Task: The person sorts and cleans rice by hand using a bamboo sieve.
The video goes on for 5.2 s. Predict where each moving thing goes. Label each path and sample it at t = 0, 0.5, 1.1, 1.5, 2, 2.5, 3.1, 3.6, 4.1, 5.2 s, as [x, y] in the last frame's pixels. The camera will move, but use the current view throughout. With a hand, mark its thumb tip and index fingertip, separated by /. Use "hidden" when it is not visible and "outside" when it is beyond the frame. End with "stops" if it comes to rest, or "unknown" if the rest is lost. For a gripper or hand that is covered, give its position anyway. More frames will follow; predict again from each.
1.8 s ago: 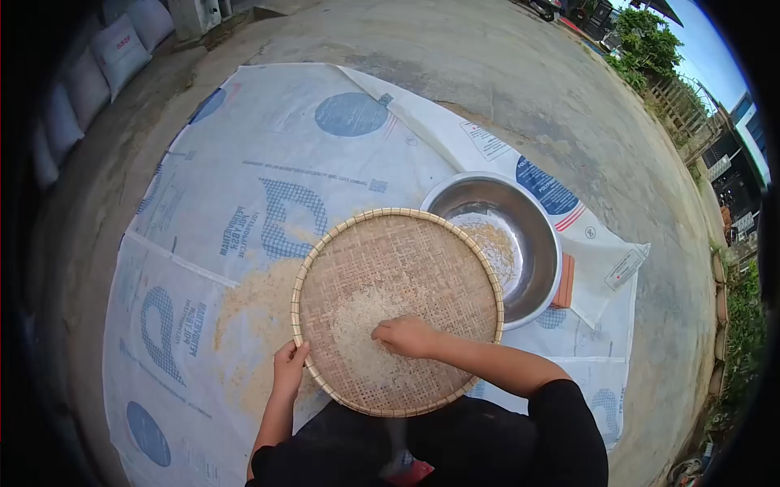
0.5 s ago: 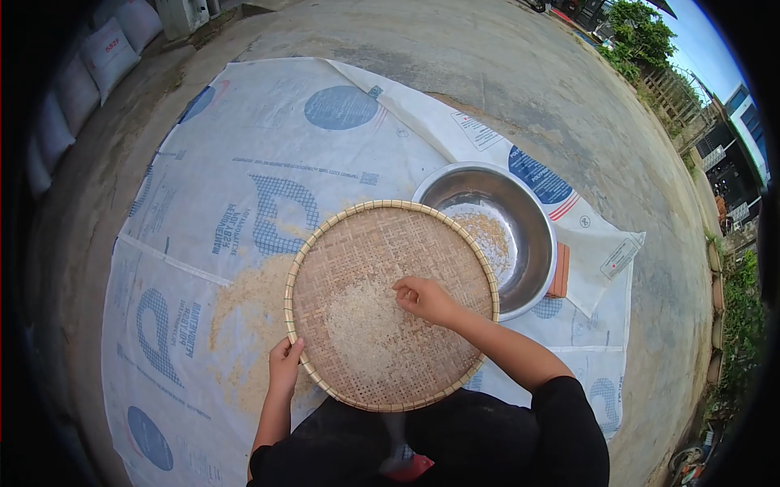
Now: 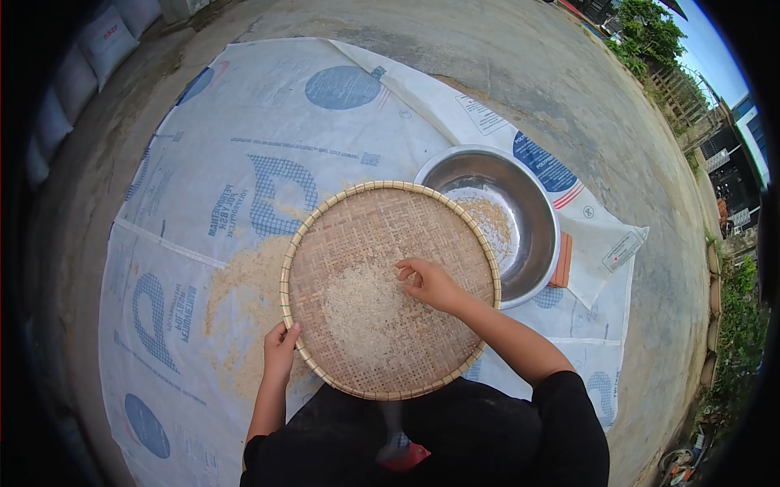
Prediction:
right hand: [405, 287]/[400, 270] [375, 327]/[378, 325] [485, 238]/[486, 234] [380, 324]/[376, 316] [378, 325]/[375, 324] [376, 325]/[373, 322] [516, 232]/[524, 222] [352, 327]/[349, 320] [348, 319]/[349, 316] [356, 315]/[356, 311]

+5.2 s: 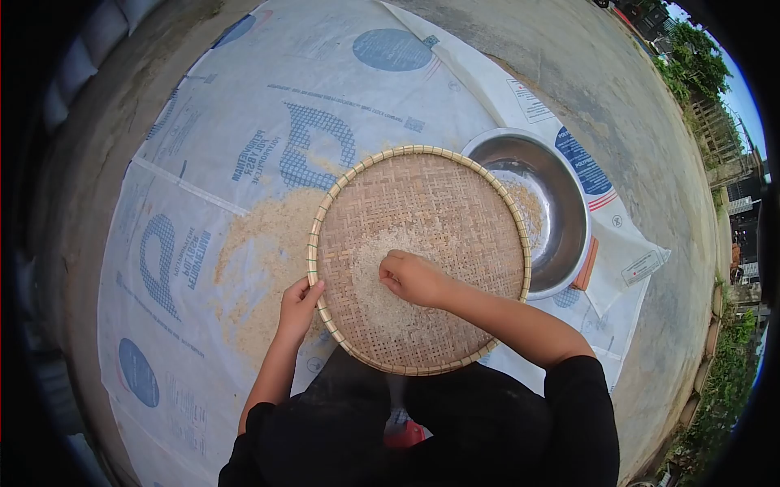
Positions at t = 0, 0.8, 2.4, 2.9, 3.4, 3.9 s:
right hand: [387, 282]/[388, 277] [379, 289]/[380, 284] [390, 262]/[393, 259] [393, 262]/[396, 258] [544, 219]/[552, 208] [525, 234]/[524, 242]

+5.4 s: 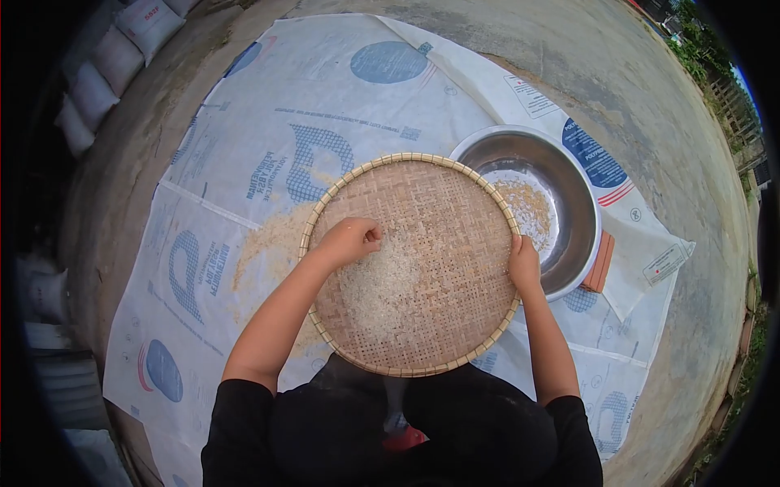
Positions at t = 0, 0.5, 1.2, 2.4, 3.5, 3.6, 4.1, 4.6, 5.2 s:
left hand: [378, 246]/[378, 237] [371, 263]/[369, 258] [375, 263]/[373, 260] [439, 209]/[446, 207] [353, 257]/[351, 252] [355, 259]/[352, 254] [378, 233]/[377, 232] [369, 215]/[365, 216] [365, 255]/[364, 252]

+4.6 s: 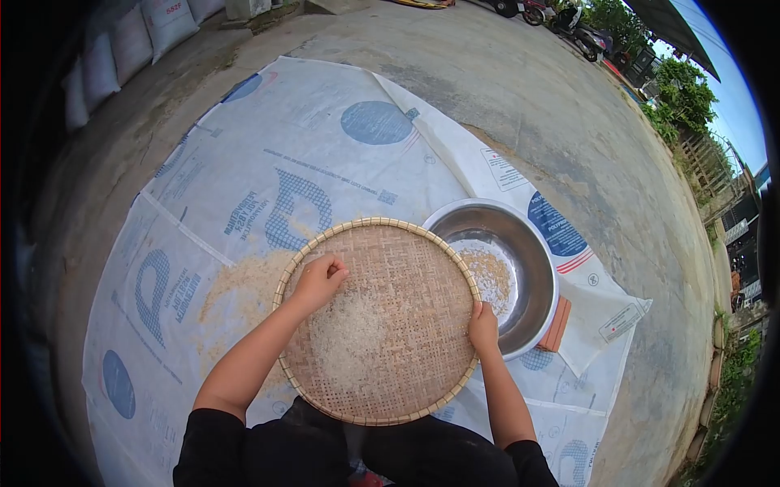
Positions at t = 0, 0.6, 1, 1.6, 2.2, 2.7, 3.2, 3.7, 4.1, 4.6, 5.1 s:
left hand: [347, 273]/[343, 273] [337, 309]/[337, 306] [340, 298]/[339, 293] [328, 289]/[327, 285] [330, 292]/[328, 289] [338, 272]/[335, 270] [337, 277]/[335, 274] [327, 291]/[325, 290] [326, 292]/[324, 289] [327, 293]/[324, 287] [435, 250]/[443, 245]

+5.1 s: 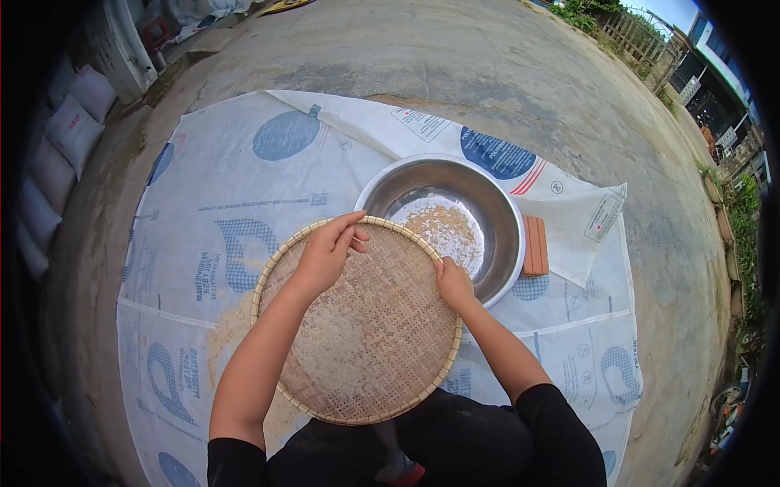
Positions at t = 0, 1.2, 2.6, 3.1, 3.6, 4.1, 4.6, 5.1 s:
left hand: [350, 237]/[359, 227] [319, 345]/[317, 340] [300, 326]/[303, 317] [297, 350]/[294, 345] [302, 358]/[299, 354] [303, 356]/[299, 352] [302, 343]/[296, 342] [342, 265]/[349, 244]

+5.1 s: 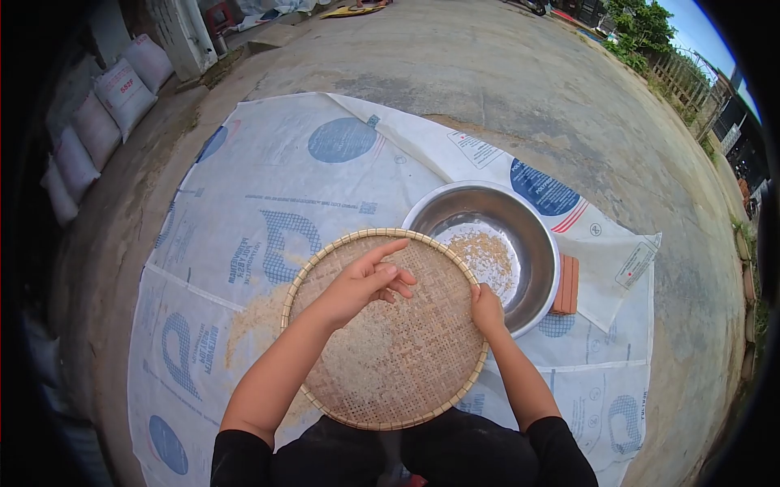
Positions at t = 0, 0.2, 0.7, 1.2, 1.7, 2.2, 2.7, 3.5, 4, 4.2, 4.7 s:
left hand: [392, 274]/[400, 256] [339, 298]/[342, 287] [314, 356]/[313, 344] [319, 354]/[317, 351] [318, 344]/[317, 340] [319, 352]/[316, 349] [322, 350]/[316, 348] [320, 348]/[315, 346] [321, 349]/[318, 348] [319, 347]/[316, 344] [353, 314]/[356, 307]

